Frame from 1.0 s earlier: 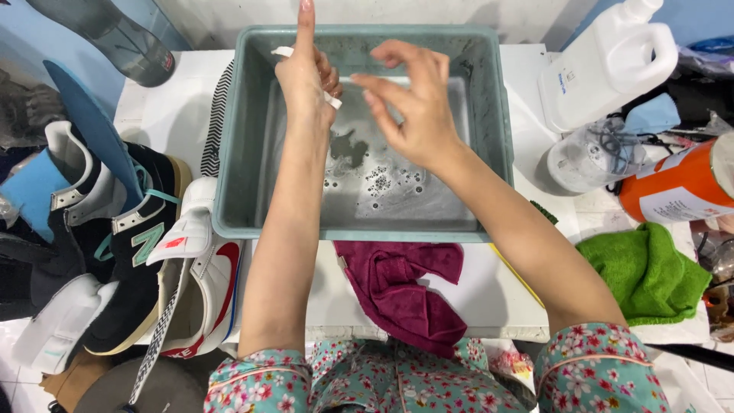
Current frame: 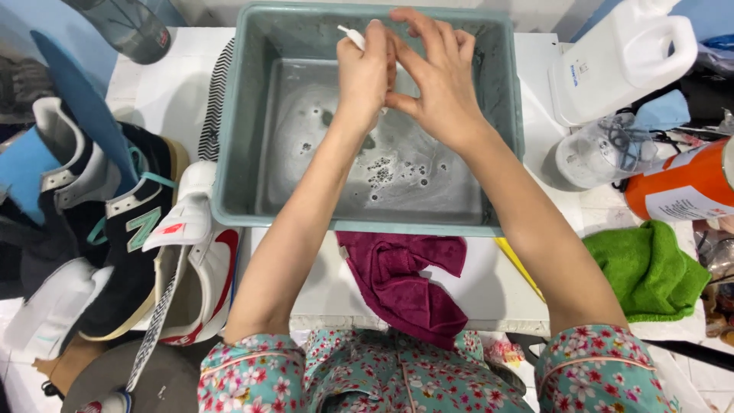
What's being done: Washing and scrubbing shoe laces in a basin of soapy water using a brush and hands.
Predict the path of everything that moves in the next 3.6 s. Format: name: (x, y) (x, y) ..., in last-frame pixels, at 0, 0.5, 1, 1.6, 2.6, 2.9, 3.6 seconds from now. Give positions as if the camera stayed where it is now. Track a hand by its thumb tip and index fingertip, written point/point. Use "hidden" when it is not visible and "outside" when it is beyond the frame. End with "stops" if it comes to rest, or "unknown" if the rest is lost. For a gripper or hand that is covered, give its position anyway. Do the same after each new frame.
white shoelace bundle: (362, 52) (404, 97) (124, 235) (135, 264) (180, 268) (172, 289) (172, 289)
left hand: (379, 25)/(381, 65) (413, 106)/(393, 98) (148, 261)/(153, 219) (155, 273)/(147, 246) (236, 295)/(197, 289) (194, 302)/(180, 267) (169, 314)/(157, 289)
right hand: (375, 96)/(382, 42) (414, 53)/outside (418, 59)/outside (416, 59)/outside stops

